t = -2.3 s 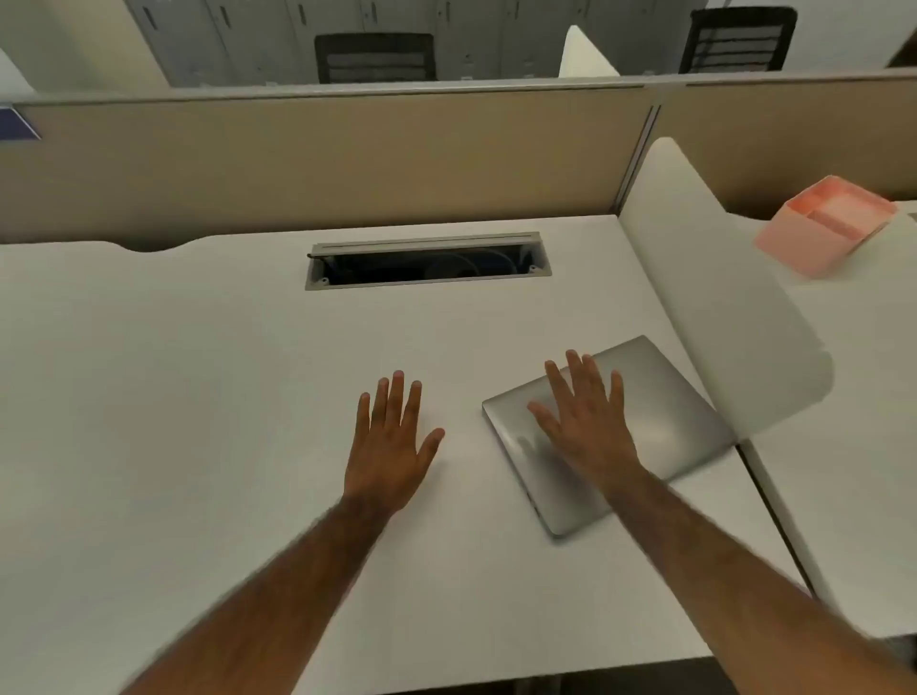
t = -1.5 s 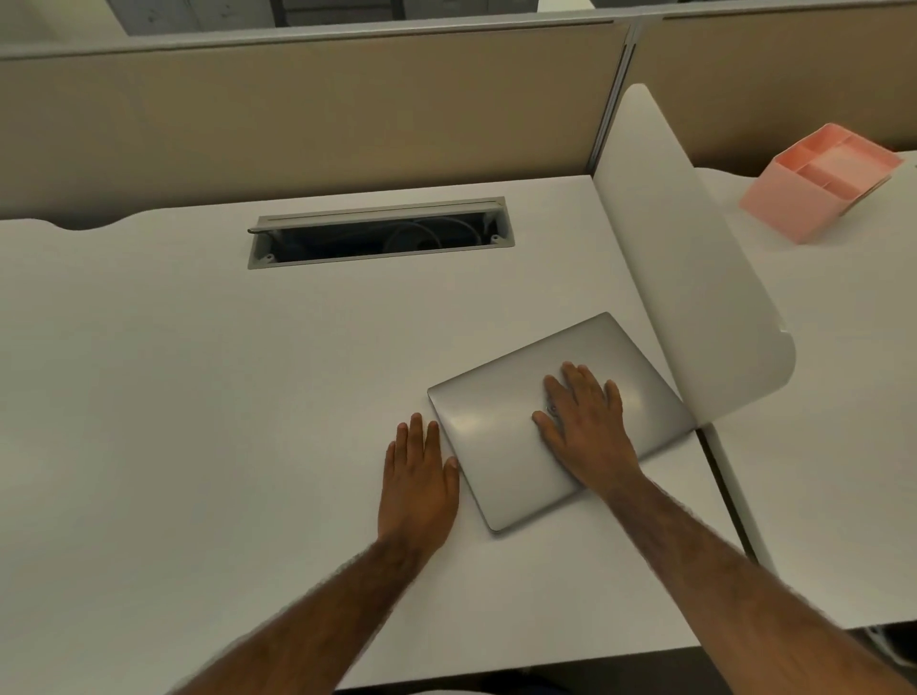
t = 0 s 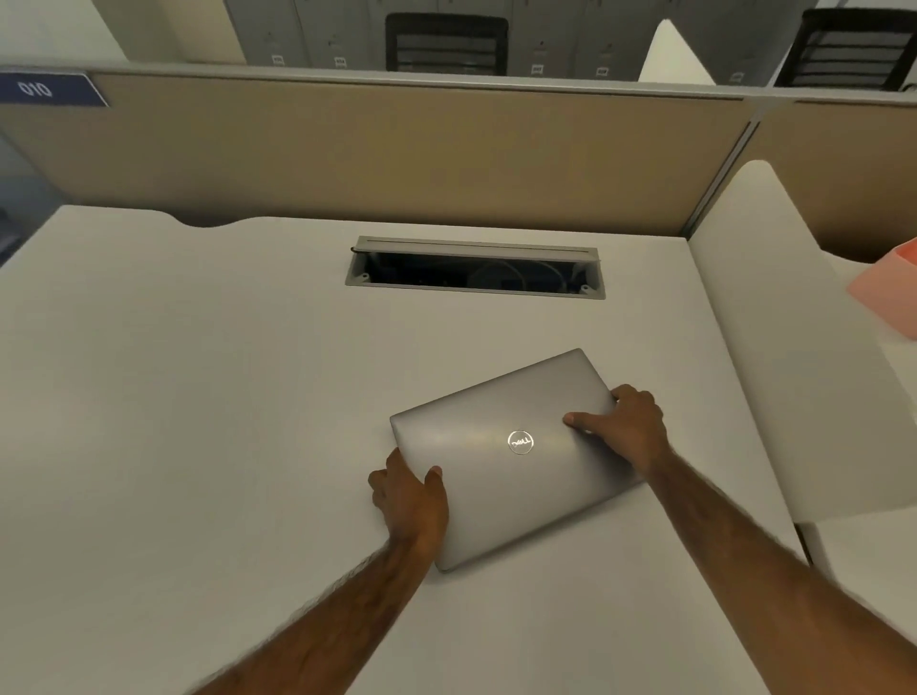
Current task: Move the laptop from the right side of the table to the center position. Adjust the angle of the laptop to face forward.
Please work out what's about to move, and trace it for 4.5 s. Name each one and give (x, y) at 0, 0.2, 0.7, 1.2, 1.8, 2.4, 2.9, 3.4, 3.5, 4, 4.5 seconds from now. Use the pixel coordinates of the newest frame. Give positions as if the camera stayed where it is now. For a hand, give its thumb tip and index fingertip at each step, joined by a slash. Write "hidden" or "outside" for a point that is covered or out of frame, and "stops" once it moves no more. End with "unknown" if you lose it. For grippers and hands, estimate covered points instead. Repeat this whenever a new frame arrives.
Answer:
silver Dell laptop: (520, 446) (464, 433) (402, 428) (402, 426) (398, 427) (397, 425) (384, 428) (383, 420) (385, 420) (390, 419) (393, 419)
left hand: (431, 467)/(404, 451) (375, 454)/(347, 439) (306, 446)/(286, 430) (309, 449)/(293, 438) (377, 375)/(365, 354) (385, 385)/(377, 365) (347, 392)/(339, 391) (344, 397)/(332, 405) (346, 396)/(332, 405) (344, 402)/(330, 400) (336, 411)/(329, 394)
right hand: (563, 416)/(606, 405) (508, 403)/(553, 392) (444, 402)/(496, 391) (444, 401)/(494, 391) (443, 456)/(435, 473) (420, 440)/(445, 440) (421, 412)/(439, 411) (422, 386)/(429, 395) (424, 383)/(431, 395) (437, 417)/(452, 430) (428, 426)/(446, 416)

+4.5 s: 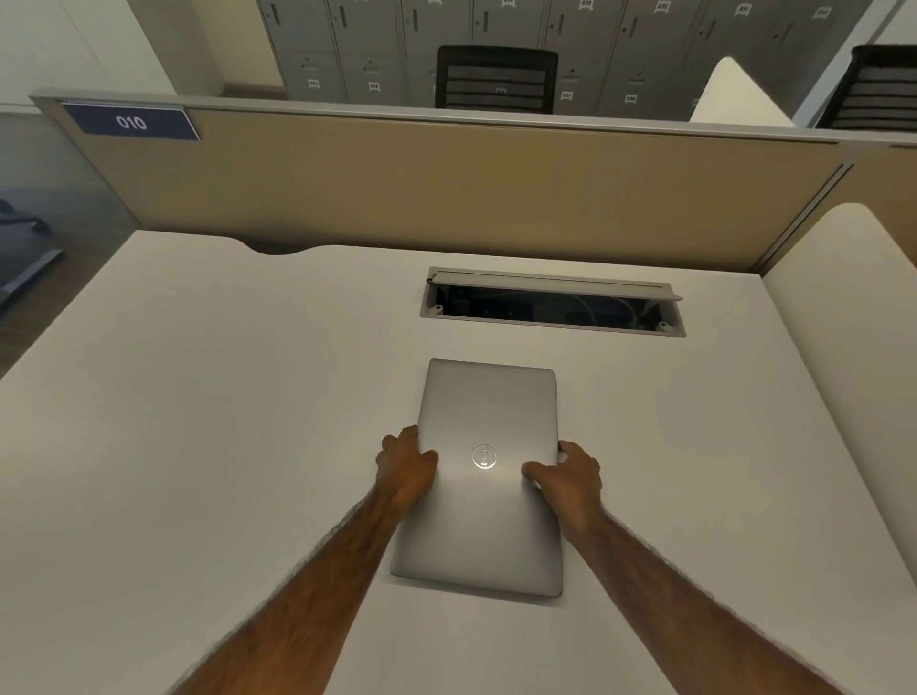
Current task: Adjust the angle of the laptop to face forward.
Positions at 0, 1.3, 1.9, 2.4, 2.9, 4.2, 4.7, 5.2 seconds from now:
silver Dell laptop: (484, 460) (480, 463) (483, 466) (483, 465) (484, 467) (499, 455) stops
left hand: (430, 451)/(417, 432) (446, 507)/(421, 499) (455, 528)/(439, 513) (397, 476)/(389, 451) (428, 410)/(411, 405) (422, 444)/(396, 431) (426, 446)/(401, 437) (424, 439)/(398, 431)
right hand: (526, 470)/(539, 458) (497, 430)/(510, 407) (492, 430)/(503, 402) (583, 476)/(612, 449) (548, 526)/(585, 519) (562, 459)/(592, 438) stops

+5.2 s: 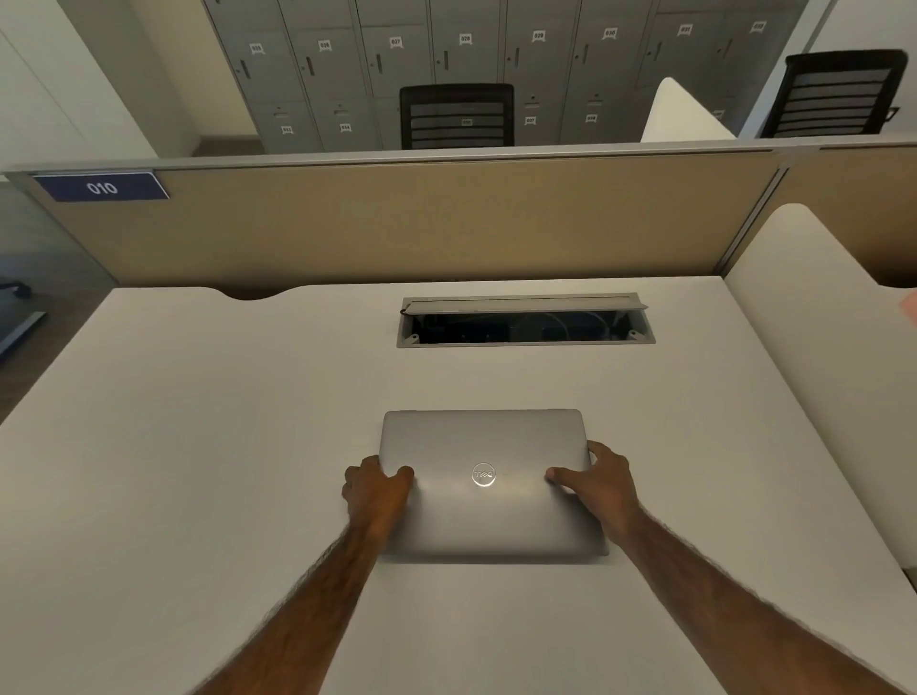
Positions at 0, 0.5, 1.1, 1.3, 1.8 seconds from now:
left hand: (405, 469)/(381, 464) (413, 473)/(384, 468) (417, 493)/(388, 475) (417, 490)/(383, 470) (444, 484)/(405, 444)

